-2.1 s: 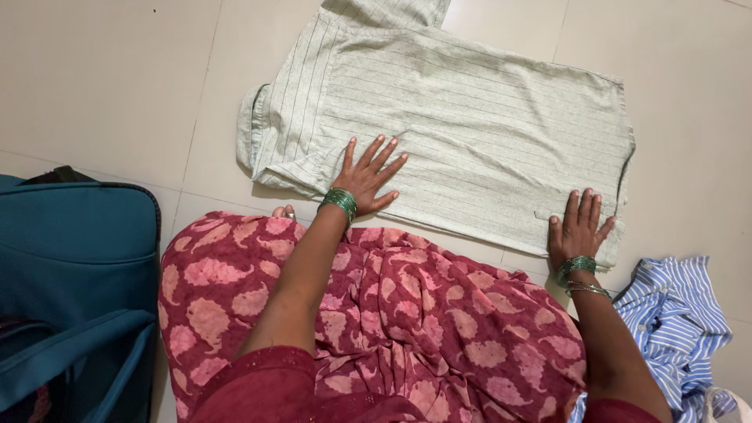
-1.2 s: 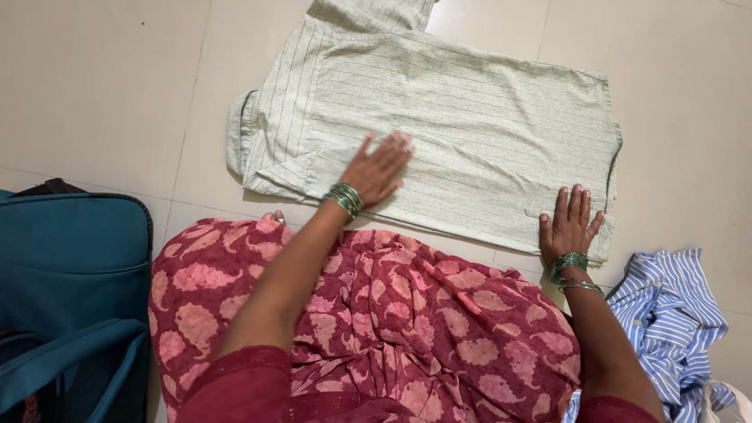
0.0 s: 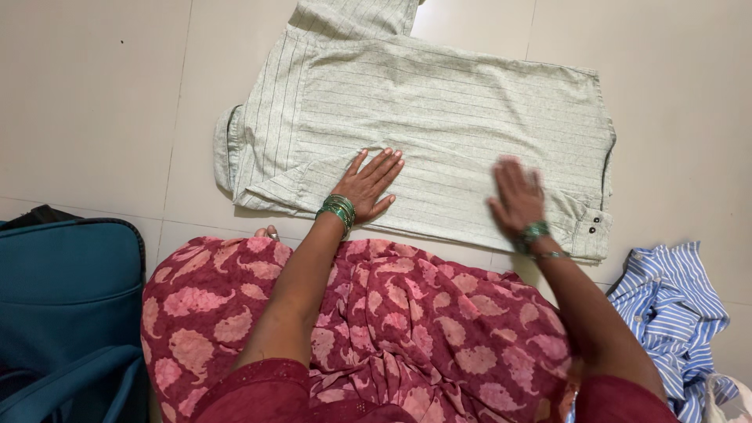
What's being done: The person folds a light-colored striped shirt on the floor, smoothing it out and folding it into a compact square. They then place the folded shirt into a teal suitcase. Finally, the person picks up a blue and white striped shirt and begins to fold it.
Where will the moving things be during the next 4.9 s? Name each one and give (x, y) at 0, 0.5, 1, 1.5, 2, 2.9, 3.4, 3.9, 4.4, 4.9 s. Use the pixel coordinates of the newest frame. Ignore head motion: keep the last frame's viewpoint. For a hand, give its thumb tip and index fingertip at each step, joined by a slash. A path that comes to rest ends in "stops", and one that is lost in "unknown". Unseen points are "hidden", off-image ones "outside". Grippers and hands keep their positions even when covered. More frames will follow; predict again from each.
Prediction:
pale green striped shirt: (419, 139) (419, 139) (419, 139) (419, 139) (419, 139) (419, 139) (419, 139) (442, 124) (450, 174) (434, 214)
left hand: (394, 197)/(403, 161) (394, 199)/(402, 163) (406, 198)/(410, 163) (376, 148)/(358, 106) (377, 151)/(359, 108) (376, 150)/(359, 108) (316, 16)/outside (311, 1)/(296, 18) (303, 97)/(277, 113) (307, 199)/(286, 196)
right hand: (489, 197)/(498, 166) (546, 203)/(568, 176) (548, 214)/(569, 188) (551, 216)/(573, 189) (424, 162)/(433, 125) (542, 124)/(571, 98) (566, 112)/(584, 89) (635, 84)/(635, 73) (664, 212)/(659, 211) (584, 215)/(578, 206)

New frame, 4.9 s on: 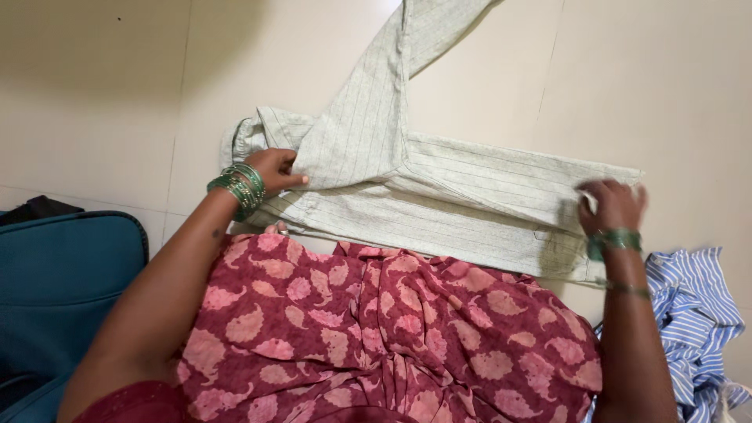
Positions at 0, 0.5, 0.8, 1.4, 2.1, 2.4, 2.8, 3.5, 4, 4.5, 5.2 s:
pale green striped shirt: (429, 192) (421, 192) (417, 188) (410, 180) (415, 191) (411, 190) (411, 185) (409, 178) (408, 180) (406, 178) (411, 170)
left hand: (306, 181)/(286, 178) (309, 185)/(294, 169) (307, 187)/(296, 170) (309, 185)/(297, 169) (306, 181)/(305, 167) (306, 179)/(305, 165) (305, 184)/(298, 161) (356, 154)/(335, 152) (369, 154)/(364, 151) (363, 154)/(361, 148) (409, 182)/(410, 143)
right hand: (578, 201)/(572, 192) (399, 108)/(414, 75) (422, 133)/(438, 105) (473, 65)/(472, 46) (364, 189)/(366, 149) (420, 163)/(420, 121) (714, 229)/(700, 201) (646, 245)/(627, 218) (611, 210)/(627, 175) (597, 209)/(620, 182) (528, 190)/(543, 159)

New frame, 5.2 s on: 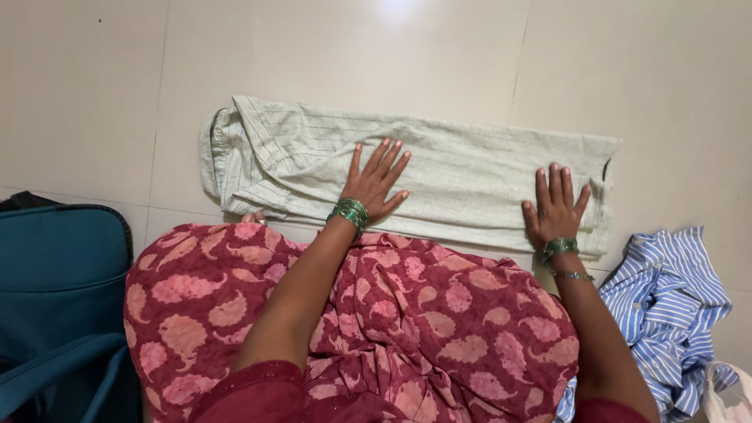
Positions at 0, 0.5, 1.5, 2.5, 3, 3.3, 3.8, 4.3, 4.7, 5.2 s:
left hand: (407, 192)/(408, 153) (409, 180)/(409, 139) (405, 186)/(408, 141) (384, 190)/(378, 152) (382, 192)/(377, 152) (382, 192)/(377, 154) (378, 176)/(376, 141) (387, 173)/(394, 141) (383, 173)/(390, 139) (383, 169)/(388, 136)
right hand: (526, 202)/(541, 171) (473, 182)/(483, 146) (403, 216)/(412, 154) (369, 218)/(403, 156) (366, 218)/(401, 157) (365, 221)/(402, 158) (361, 221)/(400, 158) (359, 221)/(398, 157) (378, 174)/(393, 138) (443, 157)/(461, 128)

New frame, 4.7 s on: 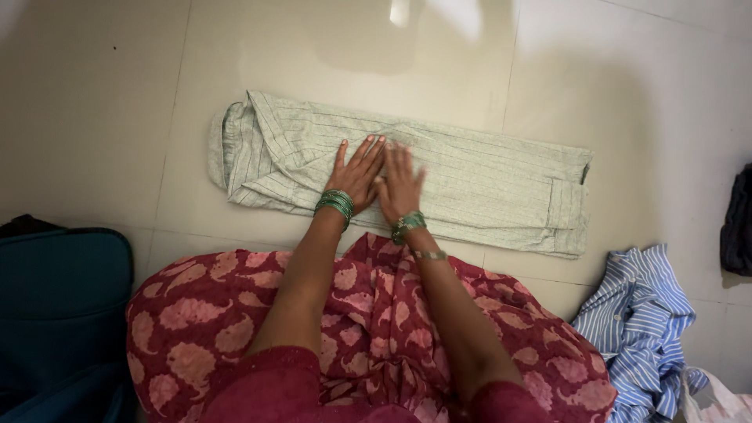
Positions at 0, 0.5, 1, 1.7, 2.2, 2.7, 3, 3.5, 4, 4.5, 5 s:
left hand: (381, 181)/(387, 147) (381, 176)/(385, 144) (382, 177)/(388, 143) (386, 176)/(391, 143) (364, 156)/(360, 122) (318, 131)/(311, 96) (378, 167)/(382, 134) (387, 175)/(396, 144) stops
right hand: (375, 182)/(390, 146) (439, 165)/(456, 137) (537, 172)/(559, 148) (402, 177)/(408, 146) (408, 177)/(416, 144) (407, 179)/(414, 144) (405, 178)/(413, 144) (404, 177)/(413, 145) (507, 169)/(522, 143) (556, 165)/(587, 151) (402, 176)/(408, 144)

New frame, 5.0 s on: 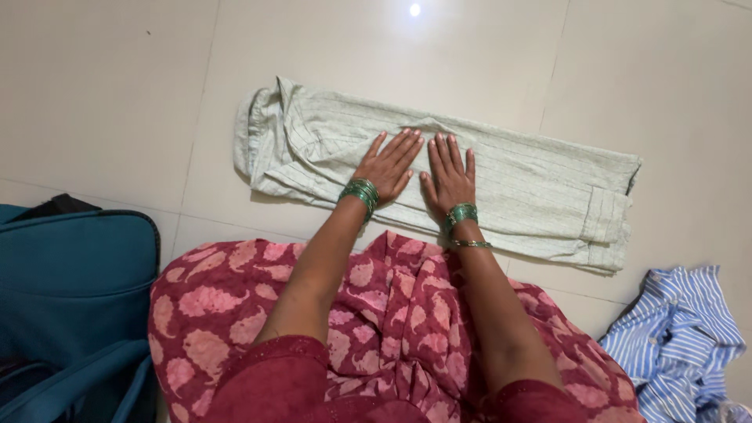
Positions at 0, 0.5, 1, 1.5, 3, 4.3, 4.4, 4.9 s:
left hand: (410, 171)/(421, 138) (337, 118)/(324, 79) (355, 129)/(354, 91) (407, 178)/(419, 143) (407, 177)/(421, 143) (410, 177)/(423, 144) (410, 177)/(423, 144) (391, 159)/(394, 128)
right hand: (424, 173)/(433, 140) (426, 175)/(434, 141) (425, 176)/(433, 140) (421, 174)/(431, 139) (493, 160)/(526, 131) (458, 188)/(469, 157) (456, 187)/(465, 156) (461, 185)/(472, 153)

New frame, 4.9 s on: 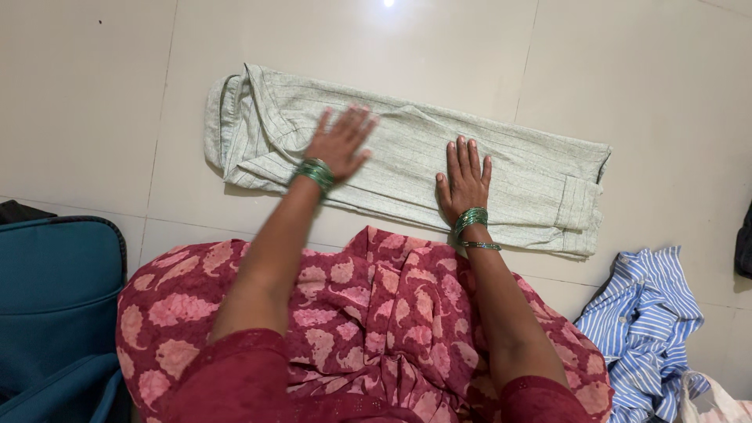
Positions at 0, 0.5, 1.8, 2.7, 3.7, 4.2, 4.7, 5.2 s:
pale green striped shirt: (405, 162) (405, 162) (405, 162) (409, 161) (365, 151) stops
left hand: (369, 150)/(372, 117) (305, 112)/(301, 76) (384, 167)/(392, 133) (383, 168)/(391, 134) (377, 171)/(391, 133) (379, 166)/(390, 134) (419, 106)/(403, 114) (414, 123)/(397, 95)
right hand: (441, 175)/(452, 142) (442, 175)/(452, 141) (540, 183)/(563, 161) (564, 198)/(588, 197) (450, 161)/(474, 133) (455, 173)/(476, 145) stops

